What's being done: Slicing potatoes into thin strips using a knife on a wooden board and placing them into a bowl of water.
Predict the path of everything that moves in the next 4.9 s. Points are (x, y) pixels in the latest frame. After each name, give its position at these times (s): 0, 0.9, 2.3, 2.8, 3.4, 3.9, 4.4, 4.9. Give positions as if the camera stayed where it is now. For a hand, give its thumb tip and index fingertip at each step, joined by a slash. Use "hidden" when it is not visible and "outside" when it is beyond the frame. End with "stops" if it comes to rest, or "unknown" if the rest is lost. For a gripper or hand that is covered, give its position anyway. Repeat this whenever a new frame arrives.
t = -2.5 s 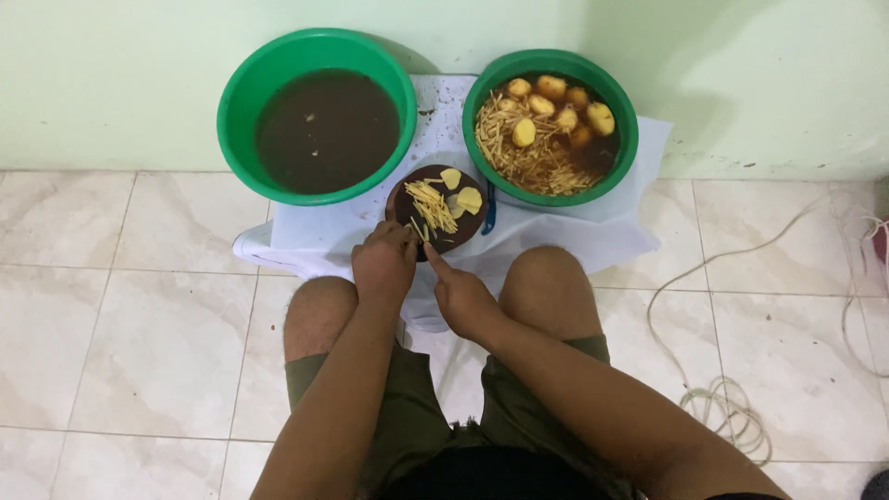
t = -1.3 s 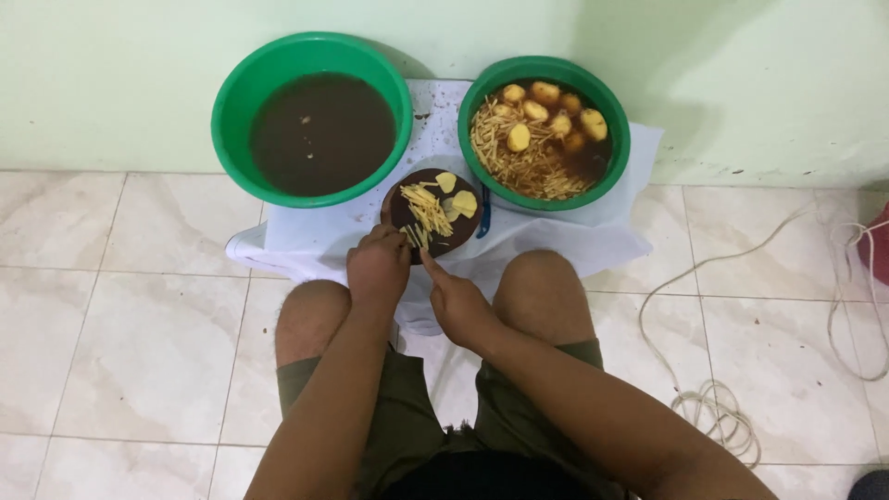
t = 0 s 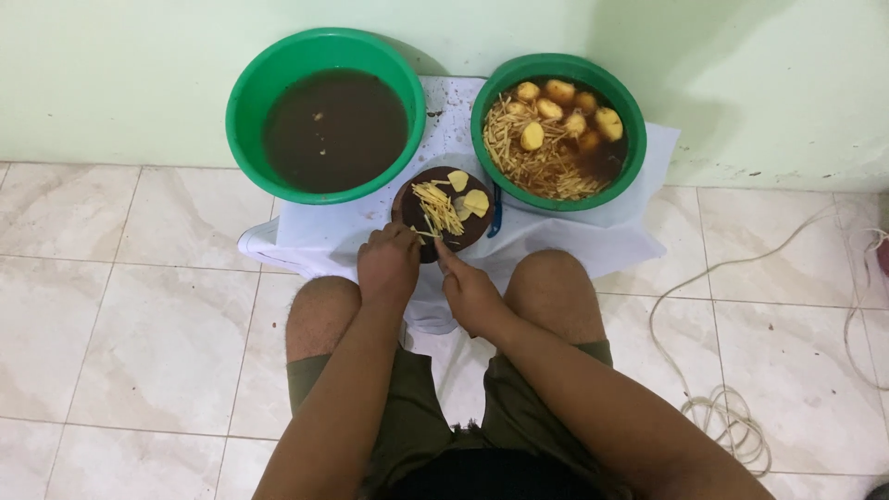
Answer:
stack of potato slices: (417, 235) (423, 215) (414, 235) stops
left hand: (413, 242)/(411, 240) (428, 242)/(430, 233) (412, 245)/(408, 232) (407, 240)/(410, 244) stops
right hand: (453, 274)/(438, 236) (453, 266)/(452, 236) (460, 291)/(439, 252) (452, 290)/(435, 252) stops

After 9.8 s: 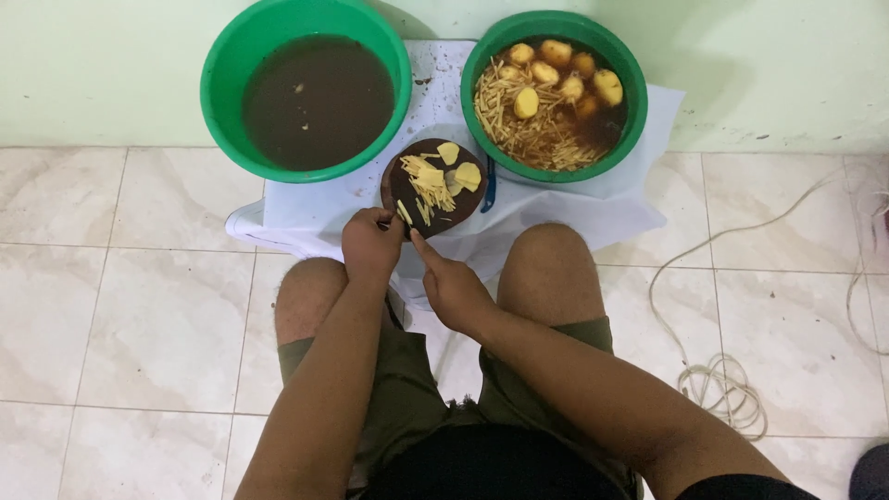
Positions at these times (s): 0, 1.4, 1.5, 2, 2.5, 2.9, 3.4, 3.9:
black-handled knife: (410, 225) (409, 223) (420, 216) (437, 217) (449, 226) (473, 230) (497, 227) (519, 211)
stack of potato slices: (393, 219) (392, 218) (396, 217) (408, 187) (409, 184) hidden hidden hidden
left hand: (393, 219)/(388, 219) (393, 219)/(390, 216) (399, 222)/(399, 220) (422, 242)/(422, 208) (436, 227)/(427, 196) (405, 217)/(403, 181) (417, 224)/(418, 208) (454, 194)/(460, 173)
right hand: (434, 271)/(418, 232) (436, 266)/(418, 228) (440, 258)/(426, 220) (447, 240)/(445, 213) (465, 250)/(459, 229) (495, 263)/(485, 236) (501, 245)/(493, 223) (519, 219)/(515, 200)

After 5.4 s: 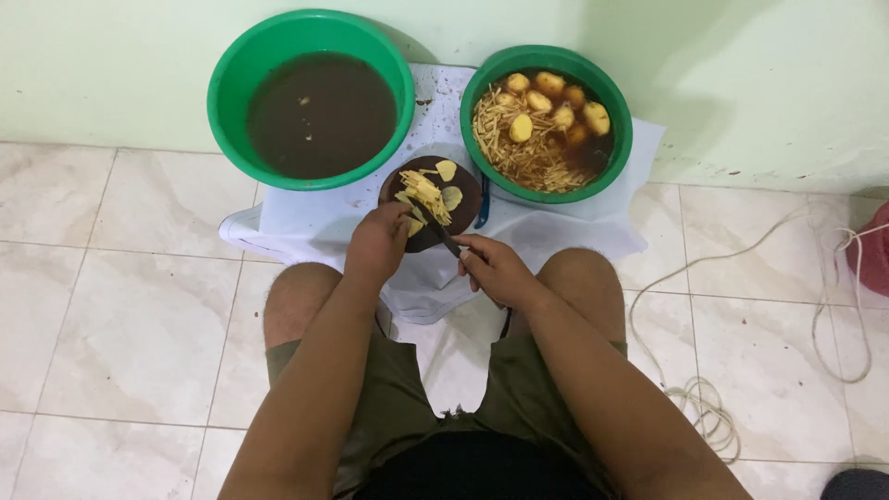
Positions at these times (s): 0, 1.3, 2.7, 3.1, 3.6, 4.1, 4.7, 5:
black-handled knife: (443, 235) (464, 235) (445, 253) (442, 241) (436, 242) (432, 231) stops
left hand: (404, 220)/(407, 206) (417, 233)/(406, 208) (417, 236)/(400, 217) (417, 233)/(406, 217) (415, 234)/(414, 227) stops
right hand: (470, 252)/(453, 241) (471, 253)/(461, 223) (472, 290)/(455, 257) (475, 286)/(457, 252) (463, 284)/(444, 250) (457, 271)/(439, 238) stops

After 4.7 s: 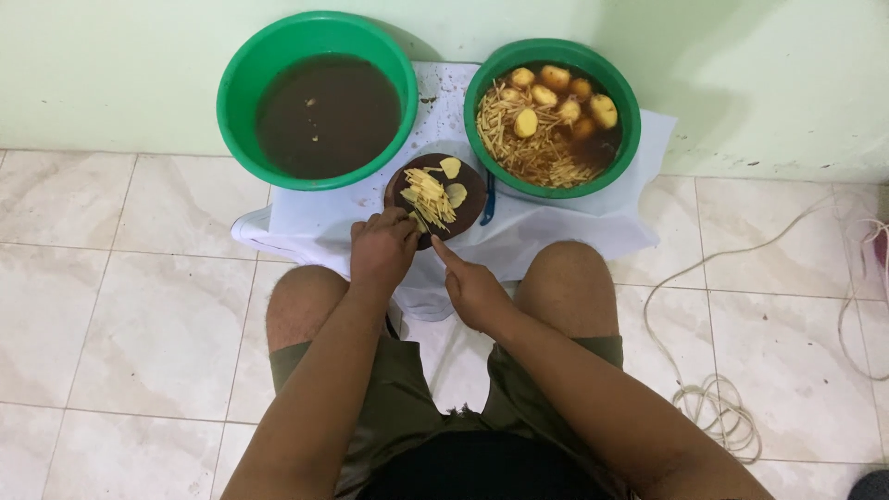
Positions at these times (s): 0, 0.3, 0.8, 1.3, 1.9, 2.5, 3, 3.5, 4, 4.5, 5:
right hand: (455, 273)/(436, 238) (456, 274)/(437, 238) (453, 276)/(435, 239) (452, 260)/(433, 226) (450, 277)/(433, 240) (448, 264)/(431, 228) (450, 276)/(434, 241) (446, 257)/(432, 223) (447, 277)/(430, 242) (446, 270)/(429, 235) (449, 278)/(430, 242)

